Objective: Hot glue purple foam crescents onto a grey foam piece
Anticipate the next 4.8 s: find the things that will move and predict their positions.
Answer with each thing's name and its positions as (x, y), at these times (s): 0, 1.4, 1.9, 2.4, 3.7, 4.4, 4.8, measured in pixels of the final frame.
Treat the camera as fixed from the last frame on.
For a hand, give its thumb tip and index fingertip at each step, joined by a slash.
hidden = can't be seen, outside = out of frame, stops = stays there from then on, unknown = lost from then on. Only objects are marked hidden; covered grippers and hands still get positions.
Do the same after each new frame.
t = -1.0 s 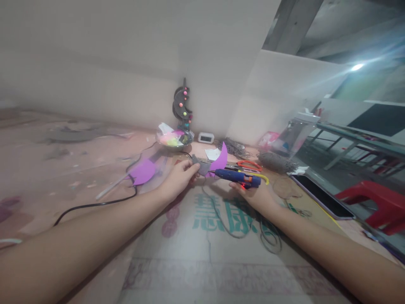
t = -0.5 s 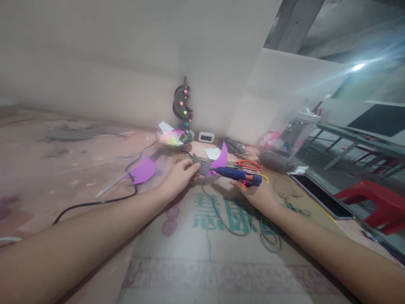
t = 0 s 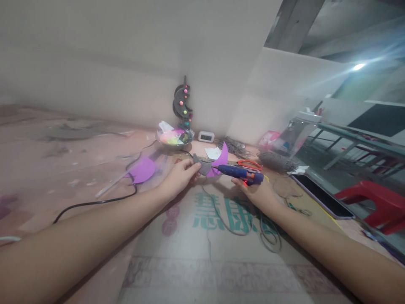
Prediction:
blue hot glue gun: (240, 174) (259, 155) (232, 138) hidden (224, 145) stops
purple foam crescent joined to grey foam piece: (215, 164) (224, 174) (223, 170) (222, 168) (224, 171) (217, 181) (226, 186)
left hand: (202, 164)/(195, 173) (207, 168)/(202, 176) (207, 167)/(201, 175) (208, 168)/(202, 175) (209, 172)/(204, 176) (212, 180)/(211, 182) (213, 180)/(210, 185)
right hand: (231, 178)/(234, 177) (253, 159)/(247, 168) (228, 145)/(233, 144) unknown

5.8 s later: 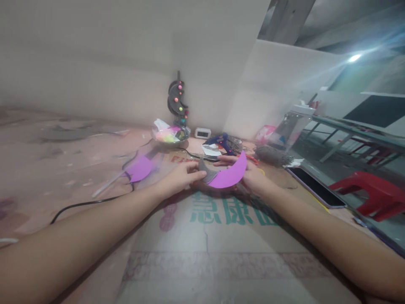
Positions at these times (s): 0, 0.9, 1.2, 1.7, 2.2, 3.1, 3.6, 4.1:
purple foam crescent joined to grey foam piece: (225, 177) (228, 178) (228, 178) (228, 171) (228, 169) (228, 170) (227, 171) (228, 175)
left hand: (207, 173)/(207, 171) (211, 183)/(211, 172) (209, 182)/(212, 173) (207, 179)/(209, 168) (207, 177)/(209, 167) (206, 177)/(209, 168) (205, 170)/(205, 168) (211, 176)/(208, 174)
right hand: (226, 170)/(219, 158) (223, 172)/(223, 173) (225, 173)/(224, 173) (231, 173)/(226, 160) (224, 170)/(223, 181) (225, 171)/(225, 180) (227, 182)/(216, 163) (227, 174)/(223, 169)

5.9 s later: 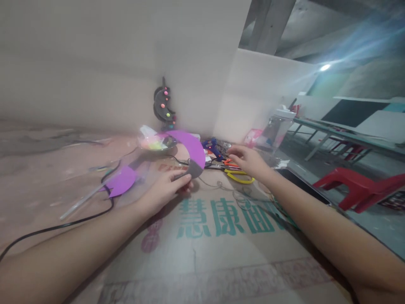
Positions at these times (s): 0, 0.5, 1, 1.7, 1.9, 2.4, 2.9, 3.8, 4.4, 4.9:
purple foam crescent joined to grey foam piece: (195, 149) (194, 157) (191, 158) (193, 159) (193, 159) (193, 159) (198, 165) (205, 170) (199, 166) (194, 162)
small thread snips: hidden (222, 167) (214, 168) (210, 175) (210, 175) (219, 178) (214, 169) (209, 175) (207, 177) (206, 178)
left hand: (195, 177)/(190, 186) (197, 180)/(191, 191) (197, 179)/(189, 186) (198, 180)/(191, 186) (198, 180)/(191, 186) (199, 180)/(191, 187) (193, 175)/(192, 188) (198, 180)/(198, 193) (200, 182)/(195, 194) (197, 180)/(190, 192)
right hand: (232, 155)/(227, 155) (225, 170)/(223, 167) (221, 170)/(213, 166) (215, 178)/(206, 174) (214, 178)/(207, 176) (212, 179)/(204, 176) (215, 176)/(211, 179) (212, 179)/(204, 176) (213, 182)/(204, 177) (211, 183)/(203, 181)

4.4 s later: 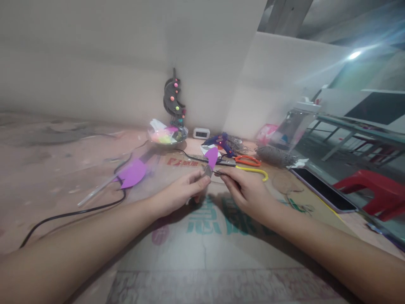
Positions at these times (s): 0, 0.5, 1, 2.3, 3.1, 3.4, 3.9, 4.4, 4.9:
purple foam crescent joined to grey foam piece: (211, 160) (205, 157) (223, 169) (226, 172) (237, 188) (237, 187) (236, 185) (224, 168) (232, 172)
left hand: (211, 177)/(205, 190) (208, 175)/(200, 187) (213, 188)/(206, 201) (212, 186)/(212, 171) (215, 196)/(219, 182) (215, 196)/(218, 183) (218, 192)/(216, 184) (204, 179)/(205, 172) (211, 187)/(212, 179)

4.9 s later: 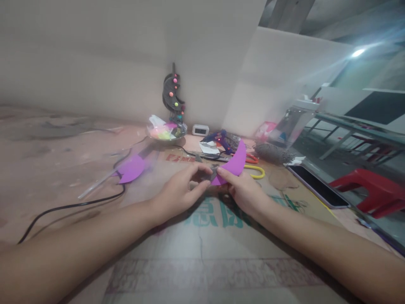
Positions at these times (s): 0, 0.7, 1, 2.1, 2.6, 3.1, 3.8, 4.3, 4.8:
purple foam crescent joined to grey foam piece: (229, 168) (228, 170) (220, 164) hidden (203, 194) (201, 194) (200, 190) stops
left hand: (208, 182)/(210, 174) (205, 176)/(207, 164) (203, 169)/(200, 161) unknown
right hand: (218, 170)/(214, 170) (221, 167)/(216, 168) (219, 167)/(219, 174) (222, 166)/(217, 161) (223, 164)/(225, 170) (215, 173)/(216, 180) unknown

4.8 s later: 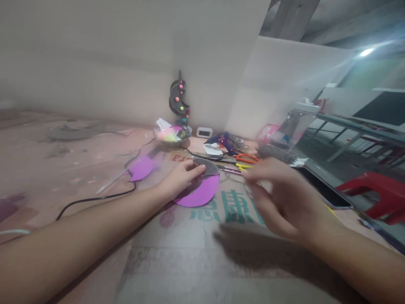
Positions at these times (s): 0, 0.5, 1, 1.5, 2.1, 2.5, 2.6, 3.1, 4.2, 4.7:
purple foam crescent joined to grey foam piece: (204, 188) (206, 193) (211, 195) (208, 196) (207, 197) (208, 197) (209, 197) (212, 199) (214, 193) (213, 195)
left hand: (207, 166)/(201, 175) (210, 173)/(208, 175) (208, 172)/(209, 166) (209, 170)/(205, 175) (209, 172)/(205, 177) (207, 165)/(204, 179) (208, 168)/(205, 179) (209, 169)/(206, 182) (210, 178)/(211, 183) (212, 178)/(210, 184)
right hand: (243, 195)/(240, 181) (216, 171)/(219, 180) (216, 172)/(221, 181) (216, 172)/(220, 182) (216, 171)/(221, 183) (215, 173)/(219, 182) (215, 173)/(220, 183) (216, 172)/(220, 182) stops

